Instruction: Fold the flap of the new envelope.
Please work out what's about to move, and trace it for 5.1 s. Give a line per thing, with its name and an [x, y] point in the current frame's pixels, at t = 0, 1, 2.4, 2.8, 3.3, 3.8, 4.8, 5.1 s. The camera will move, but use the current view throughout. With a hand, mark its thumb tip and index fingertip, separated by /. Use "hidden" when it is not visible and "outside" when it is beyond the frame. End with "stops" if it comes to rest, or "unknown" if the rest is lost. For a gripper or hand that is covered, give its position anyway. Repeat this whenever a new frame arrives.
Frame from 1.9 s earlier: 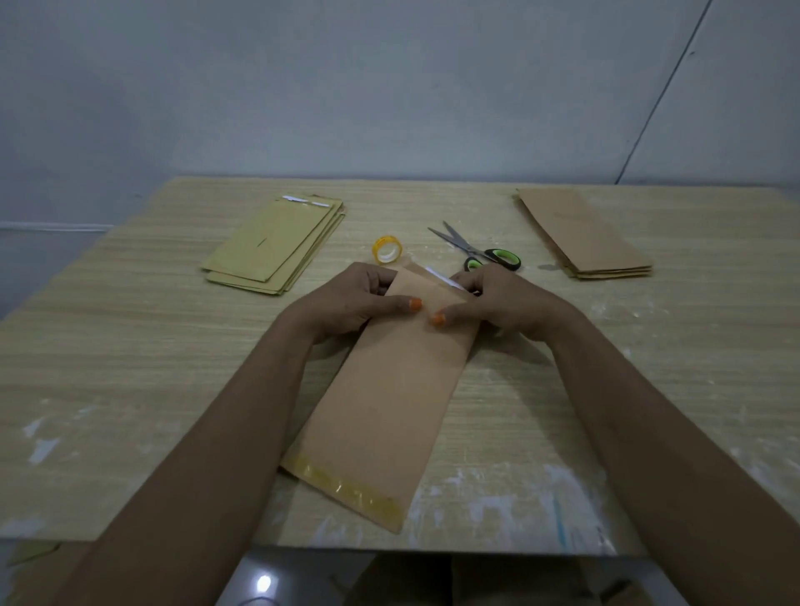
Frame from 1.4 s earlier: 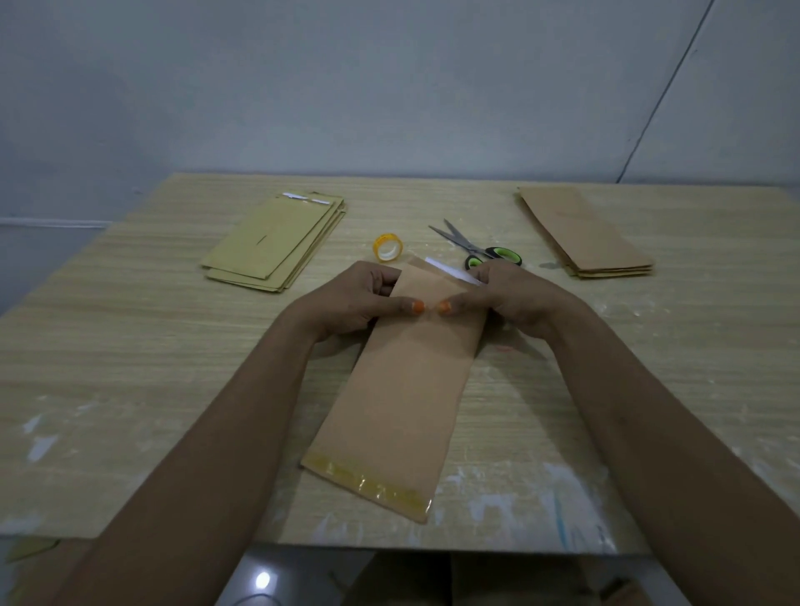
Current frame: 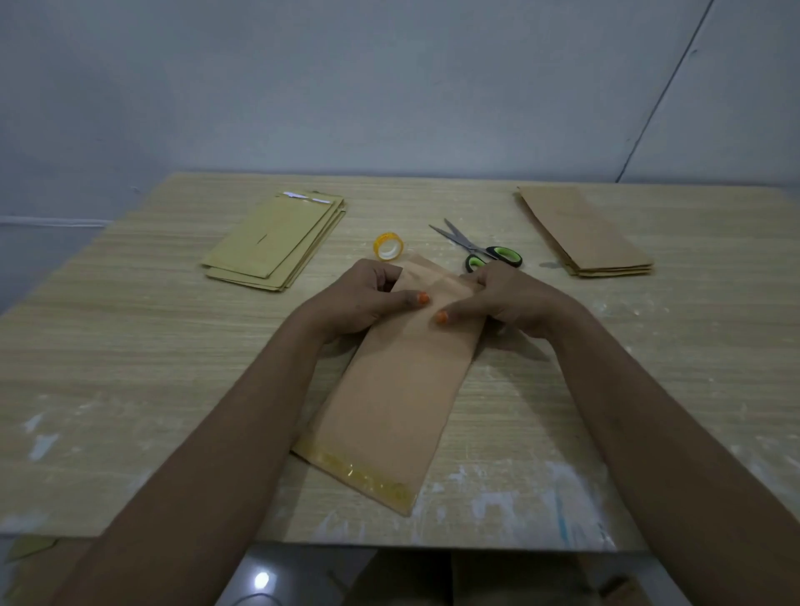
brown envelope with taped end: [395, 382] [421, 376] [430, 382] [435, 387] [434, 396] [423, 396] [426, 385] [426, 383]
left hand: [421, 298]/[426, 298] [420, 280]/[418, 277] [416, 279]/[414, 280] [418, 289]/[416, 283] [411, 290]/[414, 297] [388, 299]/[402, 277] [382, 299]/[403, 296] [390, 302]/[403, 296]
right hand: [437, 320]/[440, 314] [442, 280]/[434, 263] [443, 269]/[429, 273] [433, 279]/[433, 286] [425, 286]/[425, 294] [433, 291]/[430, 294] [426, 299]/[405, 293] [407, 314]/[410, 297]

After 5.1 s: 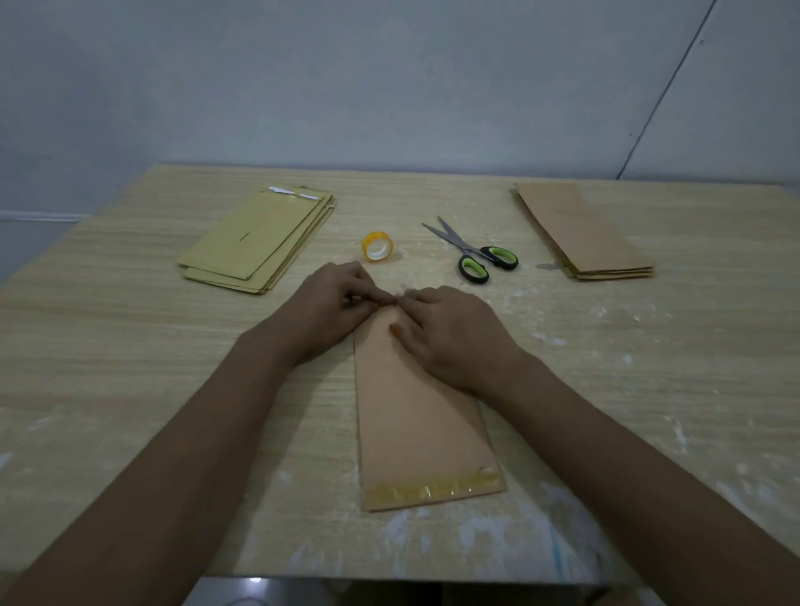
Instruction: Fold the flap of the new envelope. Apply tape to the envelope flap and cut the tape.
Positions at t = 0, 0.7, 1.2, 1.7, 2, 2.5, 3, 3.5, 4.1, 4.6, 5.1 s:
brown envelope with taped end: [416, 395] [421, 395] [415, 378] stops
small yellow tape roll: [378, 246] [378, 246] [378, 246] [390, 226] [403, 246] [405, 246] [415, 255] [420, 258] stops
left hand: [379, 306]/[394, 300] [399, 368]/[401, 302] [385, 273]/[372, 266] [384, 229]/[385, 231] [395, 249]/[403, 250] [398, 249]/[408, 249] [403, 258]/[413, 246] [413, 261]/[421, 247] [407, 256]/[413, 248] [405, 256]/[415, 247] [410, 252]/[418, 245]
right hand: [397, 320]/[401, 300] [395, 415]/[378, 316] [389, 337]/[392, 297] [396, 300]/[402, 282] [424, 271]/[428, 259] [425, 249]/[409, 245] [426, 244]/[416, 248] [427, 251]/[415, 256] stops

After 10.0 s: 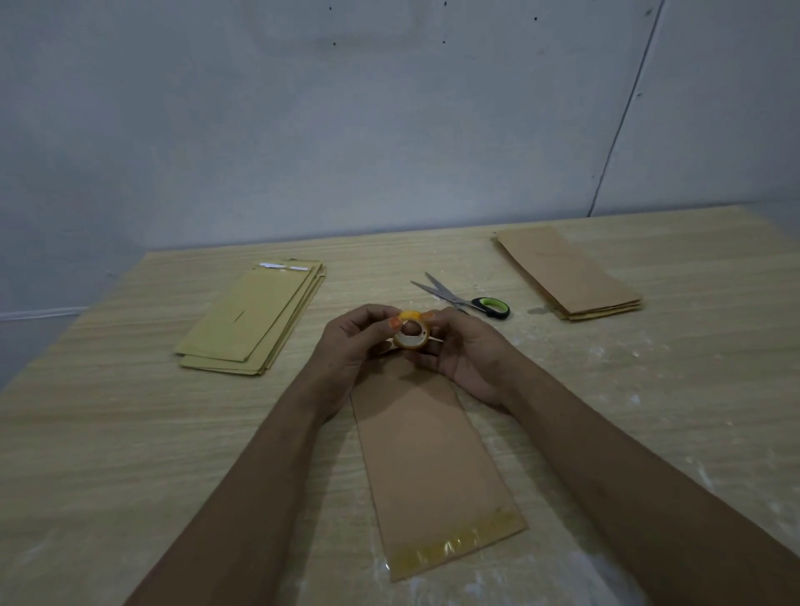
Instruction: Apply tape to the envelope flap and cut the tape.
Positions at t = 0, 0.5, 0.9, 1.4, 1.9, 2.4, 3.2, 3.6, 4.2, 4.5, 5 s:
small yellow tape roll: [411, 331] [408, 336] [409, 332] [409, 337] [410, 331] [398, 324] [398, 329] [390, 328] [378, 327] [385, 330] [393, 334]
left hand: [404, 324]/[406, 317] [406, 327]/[407, 321] [400, 327]/[405, 320] [401, 328]/[408, 322] [402, 326]/[406, 318] [405, 333]/[402, 323] [407, 329]/[407, 334] [409, 322]/[404, 332] [408, 315]/[377, 343] [405, 330]/[383, 345] [408, 334]/[385, 346]
right hand: [420, 321]/[412, 322] [414, 324]/[415, 329] [418, 319]/[413, 324] [413, 324]/[412, 330] [413, 312]/[407, 320] [417, 320]/[414, 318] [427, 319]/[421, 322] [429, 313]/[427, 314] [428, 325]/[447, 304] [434, 336]/[447, 311] [440, 339]/[444, 314]

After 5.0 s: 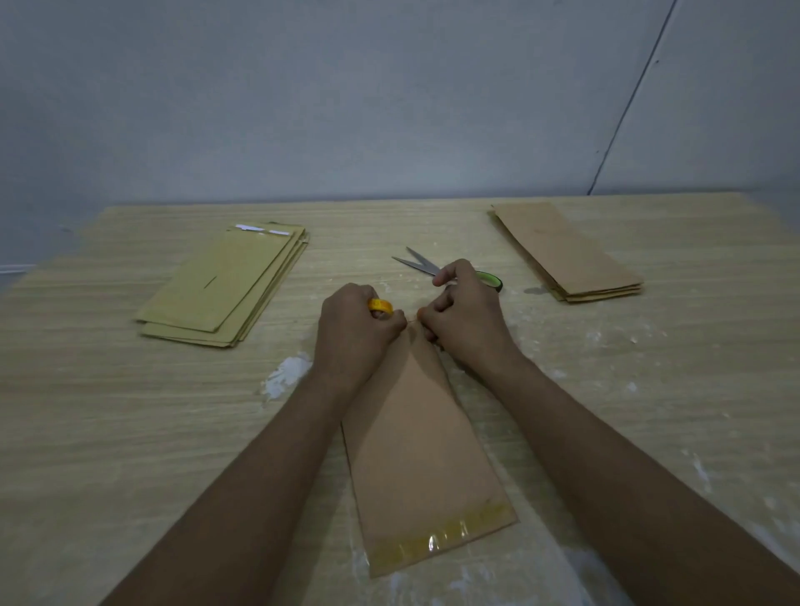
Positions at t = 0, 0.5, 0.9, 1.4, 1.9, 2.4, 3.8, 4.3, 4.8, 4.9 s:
small yellow tape roll: [380, 309] [383, 312] [383, 312] [373, 314] [346, 312] [349, 313] [324, 321] [307, 319] [302, 325] [293, 325]
left hand: [397, 309]/[371, 320] [397, 312]/[376, 322] [397, 313]/[376, 322] [394, 301]/[374, 318] [370, 312]/[339, 328] [371, 317]/[339, 331] [345, 321]/[313, 336] [333, 324]/[299, 339] [329, 321]/[290, 345] [321, 311]/[286, 347]
right hand: [431, 316]/[437, 289] [427, 312]/[443, 280] [428, 319]/[414, 296] [423, 321]/[412, 317] [429, 325]/[414, 310] [408, 343]/[387, 320] [381, 346]/[363, 312] [372, 349]/[355, 314] [367, 347]/[345, 318] [367, 347]/[346, 317]

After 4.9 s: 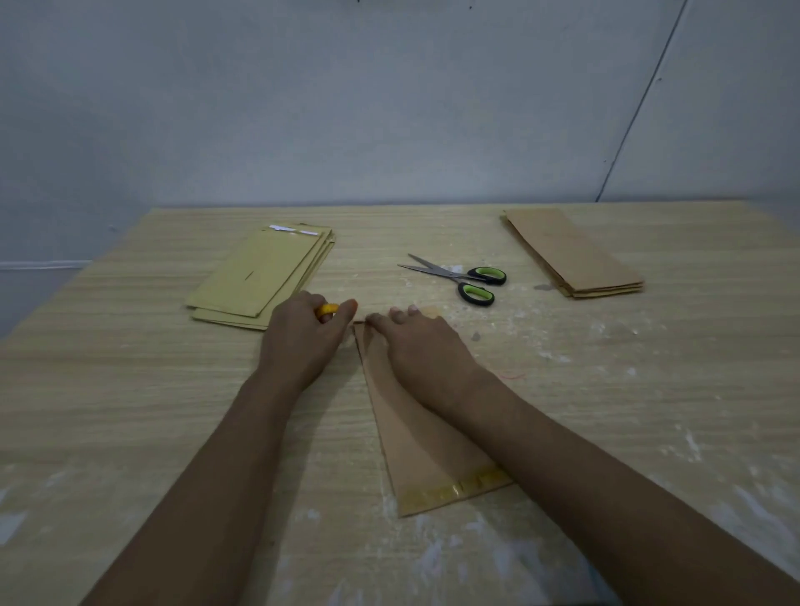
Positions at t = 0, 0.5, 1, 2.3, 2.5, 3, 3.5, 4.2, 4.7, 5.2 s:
small yellow tape roll: [328, 311] [331, 312] [324, 310] [332, 319] [333, 320] [331, 322] [324, 306] [345, 276] [397, 273] [396, 273]
green and black scissors: [455, 276] [455, 276] [458, 277] [403, 354] [401, 362] [380, 356] [373, 347] [426, 292] [447, 278] [443, 277]
left hand: [352, 300]/[321, 330] [353, 318]/[321, 330] [349, 295]/[323, 330] [332, 294]/[322, 325] [335, 294]/[328, 326] [332, 296]/[328, 325] [319, 282]/[326, 309] [334, 267]/[338, 283] [389, 259]/[385, 278] [386, 260]/[383, 277]
right hand: [392, 333]/[373, 307] [386, 338]/[365, 311] [474, 287]/[491, 284] [397, 374]/[434, 363] [395, 384]/[428, 369] [385, 364]/[403, 361] [376, 355]/[388, 345] [428, 311]/[460, 306] [455, 284]/[460, 290] [448, 286]/[447, 282]

